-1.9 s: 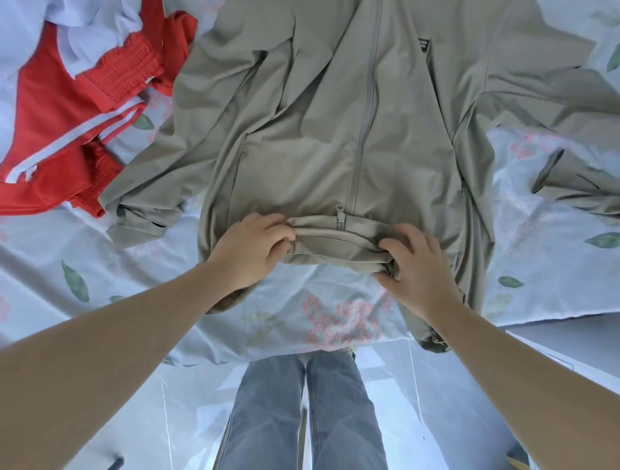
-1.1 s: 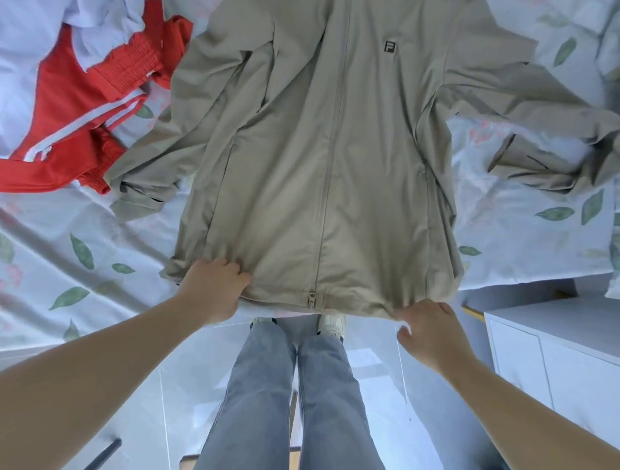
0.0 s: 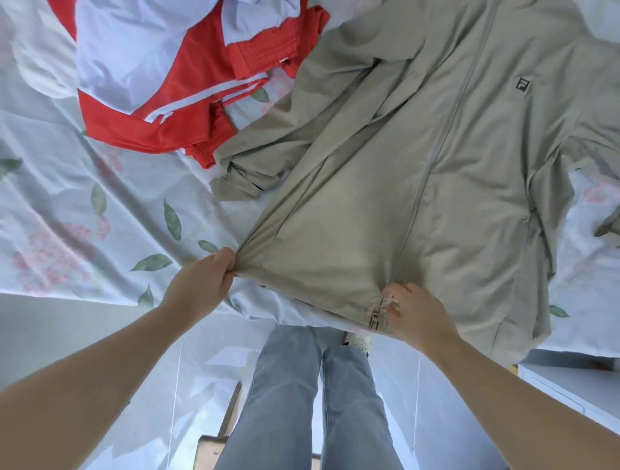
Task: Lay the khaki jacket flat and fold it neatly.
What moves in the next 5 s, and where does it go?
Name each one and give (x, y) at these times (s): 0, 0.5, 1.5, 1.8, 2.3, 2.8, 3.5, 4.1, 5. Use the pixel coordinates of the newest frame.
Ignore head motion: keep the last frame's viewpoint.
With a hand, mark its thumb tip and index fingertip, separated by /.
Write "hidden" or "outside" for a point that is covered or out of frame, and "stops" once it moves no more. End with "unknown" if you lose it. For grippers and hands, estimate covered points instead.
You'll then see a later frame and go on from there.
khaki hooded jacket: (441, 145) (440, 134) (435, 134) (453, 82) (452, 65) (449, 69) (444, 24) outside outside
left hand: (225, 266)/(224, 269) (240, 258)/(236, 254) (324, 82)/(301, 89) (321, 6)/outside outside (302, 1)/outside outside outside unknown
right hand: (392, 301)/(382, 289) (381, 278)/(378, 265) (412, 135)/(409, 121) (408, 109)/(405, 100) (399, 66)/(402, 51) (369, 84)/(368, 54) (350, 38)/(347, 29) outside outside

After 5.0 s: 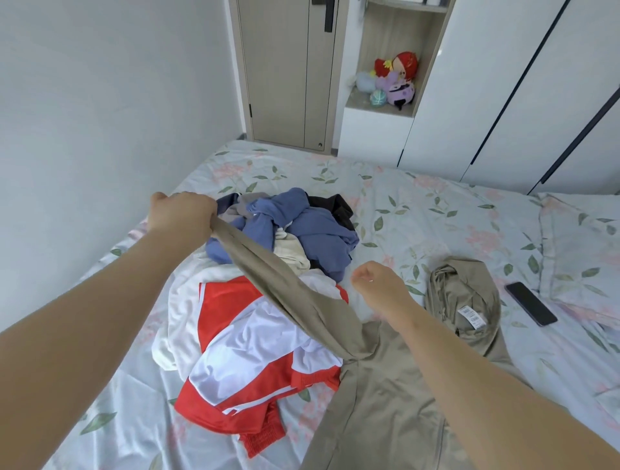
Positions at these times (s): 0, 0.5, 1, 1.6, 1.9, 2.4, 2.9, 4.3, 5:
khaki hooded jacket: (426, 397) (428, 408) (411, 413) (403, 406) (401, 407) (417, 397) (387, 367) (410, 388) (514, 449)
left hand: (197, 214)/(205, 217) (201, 206)/(205, 171) (177, 199)/(183, 202) (171, 206)/(182, 204) (166, 211)/(174, 218) (204, 317)/(211, 320) (208, 314)/(209, 329) (205, 215)/(216, 212) (544, 329)/(549, 316)
right hand: (356, 276)/(351, 276) (359, 292)/(356, 296) (328, 295)/(325, 301) (320, 300)/(317, 305) (317, 302)/(315, 308) (305, 338)/(305, 345) (276, 331)/(276, 320) (346, 348)/(343, 348) (577, 467)/(573, 466)

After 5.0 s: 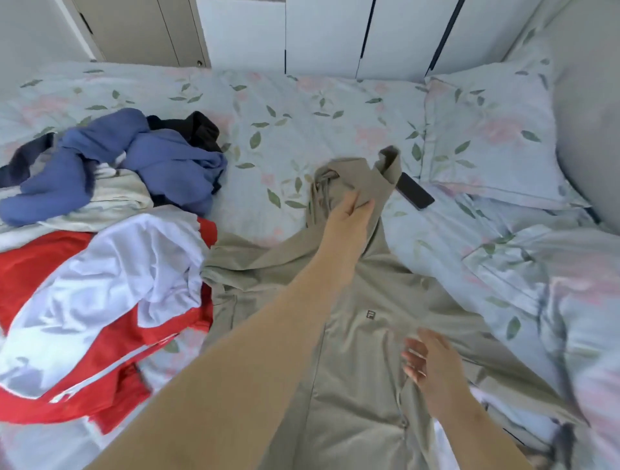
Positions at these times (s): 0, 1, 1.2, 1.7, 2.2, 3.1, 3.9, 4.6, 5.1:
khaki hooded jacket: (339, 339) (338, 352) (335, 347) (322, 329) (317, 329) (318, 328) (320, 337) (325, 346) (335, 353)
left hand: (366, 202)/(369, 184) (299, 316)/(297, 318) (294, 317)/(291, 320) (226, 295)/(227, 293) (238, 317)/(234, 310) (247, 305)/(242, 296) (262, 316)/(261, 311) (305, 334)/(302, 359) (353, 302)/(353, 296)
right hand: (417, 330)/(413, 331) (451, 318)/(452, 312) (445, 337)/(451, 324) (277, 265)/(284, 257) (304, 267)/(302, 275) (288, 263)/(291, 265) (315, 272)/(318, 275) (405, 305)/(408, 304) (479, 341)/(480, 340)

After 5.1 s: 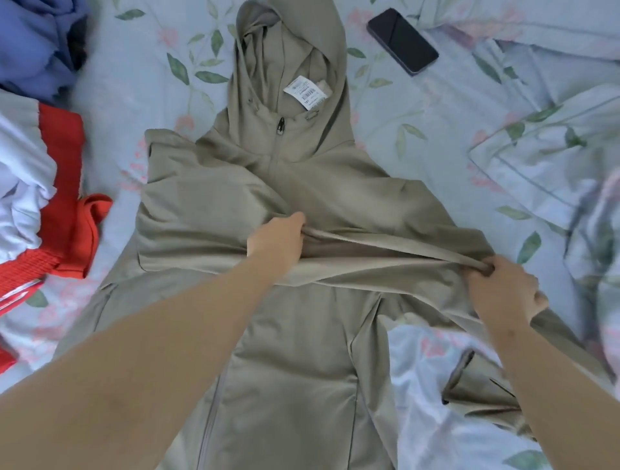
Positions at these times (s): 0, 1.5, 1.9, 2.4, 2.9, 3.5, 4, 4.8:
khaki hooded jacket: (271, 296) (294, 285) (269, 297) (269, 290) (291, 297) (286, 297) (292, 295) (285, 293)
left hand: (296, 227)/(300, 217) (279, 188)/(308, 198) (268, 228)/(259, 202) (378, 278)/(370, 236) (383, 277)/(381, 238) (382, 287)/(384, 249) (382, 271)/(381, 239) (336, 239)/(317, 206)
right hand: (477, 272)/(478, 269) (395, 185)/(394, 175) (418, 290)/(411, 289) (488, 310)/(485, 315) (616, 291)/outside (457, 313)/(451, 312) (549, 243)/(534, 243) (400, 248)/(414, 212)

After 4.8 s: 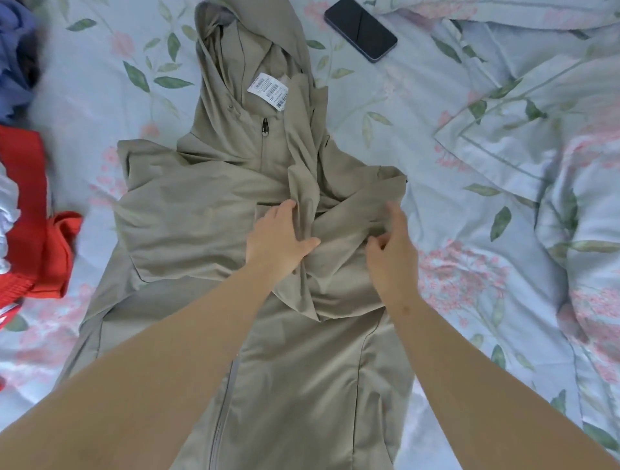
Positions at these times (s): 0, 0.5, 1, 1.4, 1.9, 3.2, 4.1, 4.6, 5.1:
khaki hooded jacket: (266, 291) (260, 277) (261, 277) (259, 270) (253, 274) (242, 283) (245, 291) (232, 295) (250, 291)
left hand: (313, 233)/(292, 201) (192, 229)/(159, 197) (295, 237)/(291, 208) (190, 184)/(173, 156) (100, 188)/(101, 201) (34, 215)/(23, 202) (80, 230)/(68, 239) outside/(6, 209) (212, 289)/(215, 247)
right hand: (375, 236)/(386, 199) (395, 237)/(407, 228) (387, 287)/(379, 288) (287, 255)/(294, 222) (279, 263)/(295, 222) (265, 271)/(286, 230) (268, 274)/(288, 232) (259, 265)/(272, 231) (288, 266)/(300, 234)

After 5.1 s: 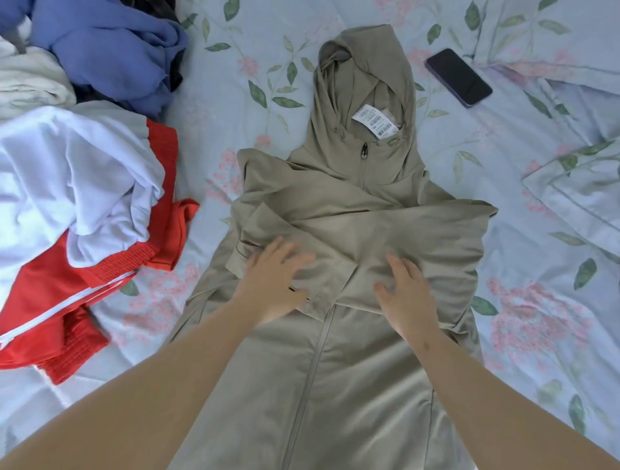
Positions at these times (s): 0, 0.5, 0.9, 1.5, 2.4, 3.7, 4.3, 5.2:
khaki hooded jacket: (339, 296) (342, 288) (343, 276) (345, 255) (352, 232) (343, 286) (341, 295) (340, 293)
left hand: (306, 288)/(311, 251) (236, 195)/(233, 210) (316, 243)/(313, 218) (318, 190)/(310, 185) (326, 183)/(321, 162) (278, 205)/(290, 193) (298, 206)/(298, 203) (306, 221)/(311, 208)
right hand: (376, 279)/(387, 251) (406, 226)/(410, 216) (385, 231)/(390, 203) (385, 194)/(391, 191) (383, 83)/(381, 76) (426, 197)/(410, 189) (389, 237)/(387, 225) (378, 242)/(372, 241)

